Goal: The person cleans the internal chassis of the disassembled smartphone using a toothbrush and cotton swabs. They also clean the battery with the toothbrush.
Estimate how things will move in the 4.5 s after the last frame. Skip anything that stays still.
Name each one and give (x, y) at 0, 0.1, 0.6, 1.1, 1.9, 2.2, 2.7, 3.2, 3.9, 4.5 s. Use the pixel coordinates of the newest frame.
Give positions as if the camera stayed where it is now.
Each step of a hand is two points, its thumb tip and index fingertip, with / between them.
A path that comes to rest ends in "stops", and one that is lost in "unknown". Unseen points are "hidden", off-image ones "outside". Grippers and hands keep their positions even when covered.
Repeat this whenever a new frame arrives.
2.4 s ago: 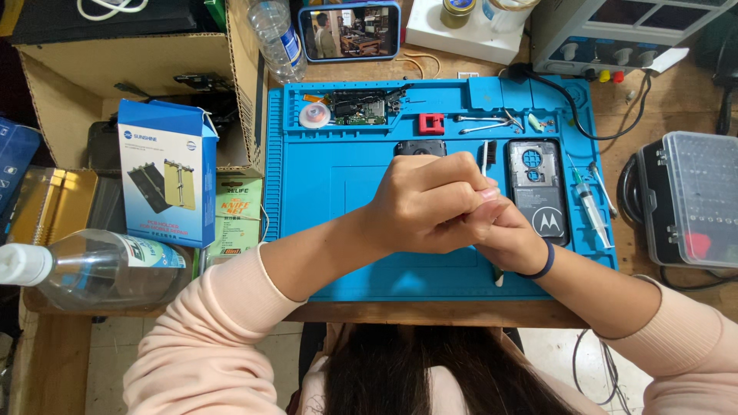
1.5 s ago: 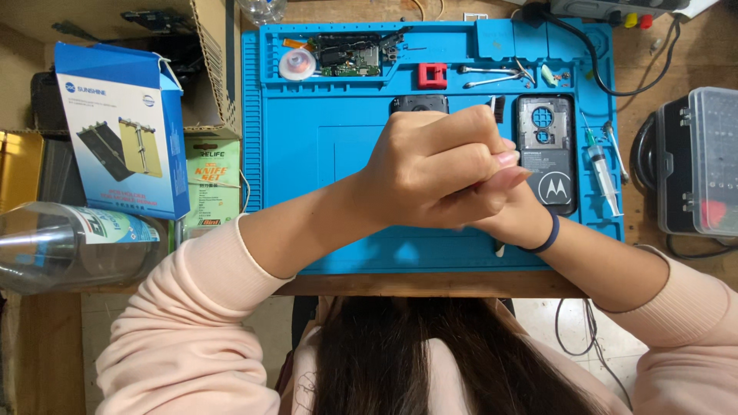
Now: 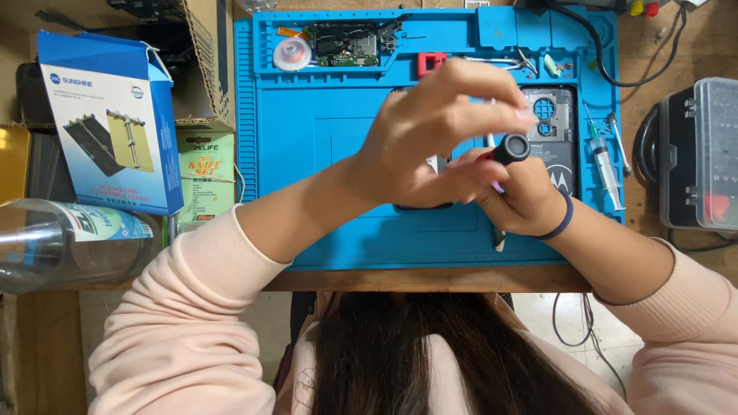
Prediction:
red and black screwdriver: (498, 156) (493, 165) hidden hidden (523, 155) (552, 111) (535, 81) (526, 84) (531, 82) (571, 74)
left hand: (491, 168)/(522, 121) (503, 183)/(534, 142) (503, 167)/(535, 153) (506, 161)/(535, 149) (507, 159)/(547, 124) (438, 29)/(435, 8) (430, 42)/(430, 36) (440, 74)/(434, 68) (427, 80)/(436, 71) (435, 67)/(442, 56)
right hand: (470, 188)/(463, 178) (476, 182)/(464, 167) (464, 178)/(450, 169) (473, 183)/(478, 182) (494, 165)/(481, 163) (518, 127)/(526, 103) (515, 93)/(524, 67) (504, 97)/(515, 68) (508, 89)/(520, 69) (542, 90)/(546, 63)

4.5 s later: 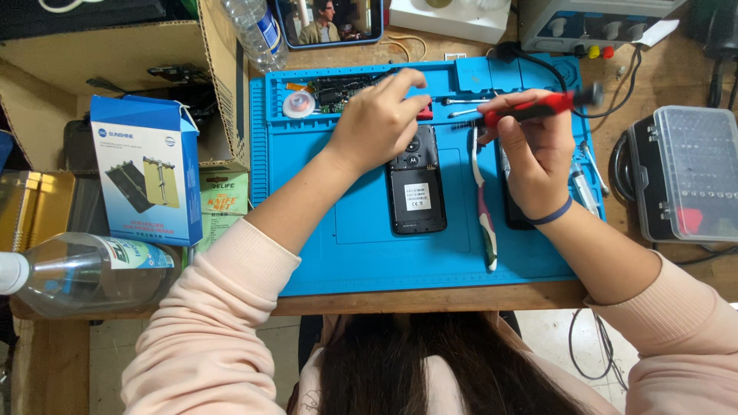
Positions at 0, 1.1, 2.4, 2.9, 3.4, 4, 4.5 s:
left hand: (418, 110)/(423, 101) (480, 179)/(500, 157) (457, 187)/(463, 164) (444, 162)/(436, 153) (453, 155)/(444, 152) (451, 154)/(442, 152) (450, 153)/(438, 158)
right hand: (503, 125)/(505, 103) (454, 202)/(454, 188) (426, 192)/(427, 206) (426, 202)/(430, 206) (429, 194)/(423, 212) (427, 195)/(424, 213) (436, 206)/(421, 204)

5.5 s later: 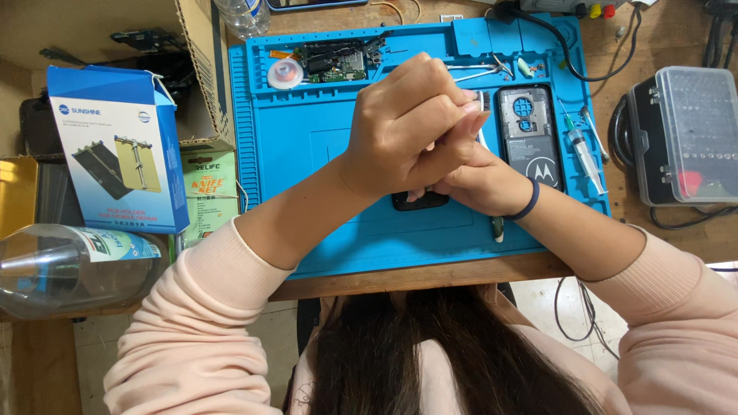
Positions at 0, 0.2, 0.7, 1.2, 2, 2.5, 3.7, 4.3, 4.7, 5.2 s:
red and black screwdriver: hidden hidden (435, 169) (439, 168) hidden hidden (438, 138) (470, 123) stops
left hand: (482, 119)/(460, 124) (480, 114)/(459, 122) (472, 99)/(457, 105) (471, 101)/(460, 106) (483, 120)/(474, 119) (487, 123)/(477, 122) (486, 115)/(483, 104) (480, 86)/(489, 62) (481, 85)/(487, 71) (478, 87)/(484, 78)
right hand: (432, 175)/(418, 174) (443, 171)/(426, 157) (443, 170)/(421, 146) (439, 178)/(422, 150) (451, 168)/(437, 150) (444, 178)/(436, 154) (435, 175)/(439, 167) (436, 168)/(435, 159) stops

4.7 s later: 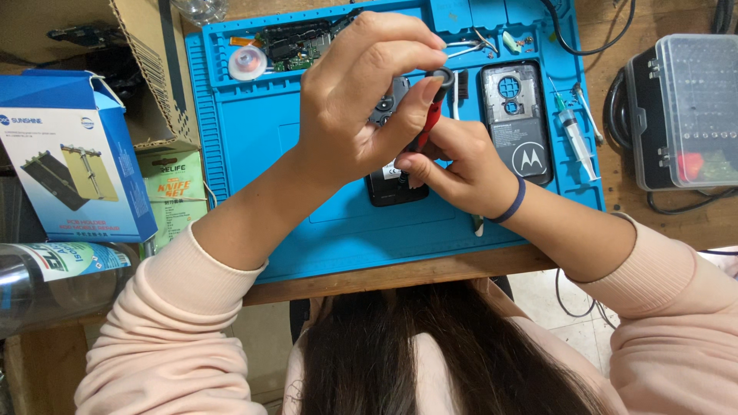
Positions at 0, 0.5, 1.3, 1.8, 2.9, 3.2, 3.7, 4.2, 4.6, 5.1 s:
red and black screwdriver: (431, 119) (433, 117) (491, 67) (479, 73) (481, 75) (484, 82) (420, 129) (428, 137) stops
left hand: (431, 78)/(439, 59) (429, 79)/(437, 67) (369, 40)/(377, 38) (382, 52)/(383, 54) (388, 59)/(391, 59) (384, 47)/(395, 29) (437, 146)/(459, 91) (447, 153)/(469, 99) stops
right hand: (402, 165)/(405, 155) (404, 164)/(407, 154) (449, 74)/(449, 46) (442, 79)/(442, 51) (443, 79)/(443, 50) (443, 84)/(452, 51) (406, 179)/(399, 167) (404, 172)/(395, 173) stops

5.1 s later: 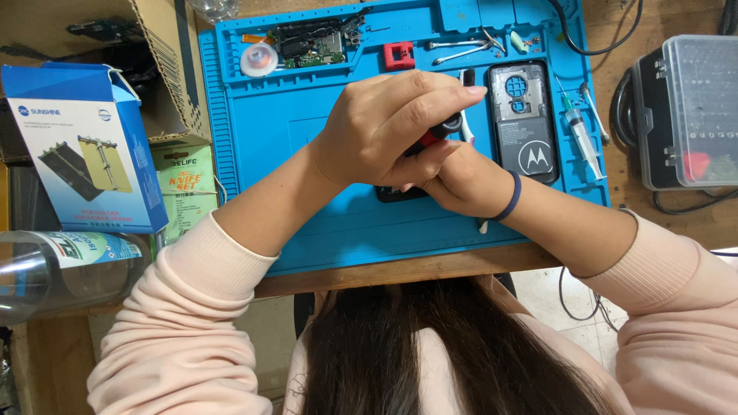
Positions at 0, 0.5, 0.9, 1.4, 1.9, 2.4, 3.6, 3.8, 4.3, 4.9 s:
red and black screwdriver: (431, 136) (412, 146) (394, 155) (371, 167) hidden hidden hidden hidden (377, 173) (376, 169)
left hand: (453, 142)/(474, 96) (452, 148)/(448, 128) (456, 145)/(441, 147) (395, 96)/(378, 114) (400, 115)/(385, 128) (405, 133)/(392, 137) (393, 116)/(389, 121) (405, 134)/(400, 134) (385, 101)/(374, 120) (387, 100)/(375, 115)
right hand: (414, 167)/(401, 173) (408, 147)/(394, 117) (390, 158)/(383, 136) (392, 148)/(370, 123) (394, 165)/(388, 164) (394, 157)/(376, 123) (386, 152)/(376, 164) (384, 144)/(376, 151) (383, 153)/(368, 109) (377, 164)/(388, 113)

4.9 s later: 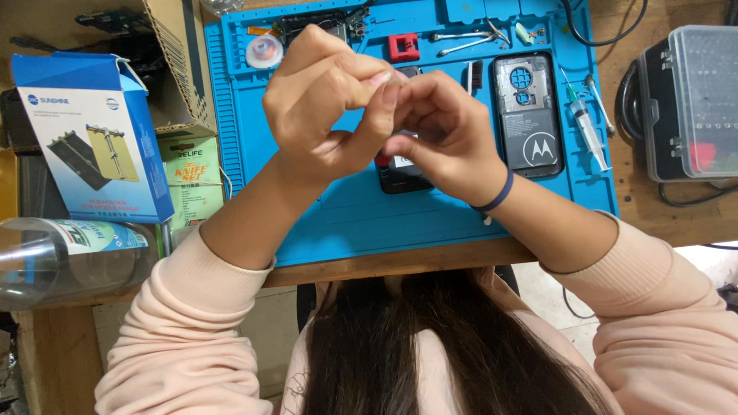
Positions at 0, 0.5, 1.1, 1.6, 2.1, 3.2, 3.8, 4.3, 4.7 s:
red and black screwdriver: (383, 158) (385, 155) (388, 152) (392, 155) (387, 155) (386, 157) (387, 157) (403, 143) (416, 132)
left hand: (395, 87)/(382, 103) (401, 86)/(387, 100) (395, 80)/(386, 91) (401, 84)/(390, 92) (396, 88)/(389, 94) (398, 87)/(390, 90) (397, 89)/(390, 92) (408, 99)/(403, 95) (414, 100)/(414, 85)
right hand: (383, 155)/(394, 104) (392, 149)/(394, 87) (388, 146)/(390, 87) (395, 125)/(393, 113) (387, 146)/(392, 115) (397, 135)/(395, 84) (393, 141)/(385, 74) (388, 157)/(391, 123) (426, 106)/(411, 130)

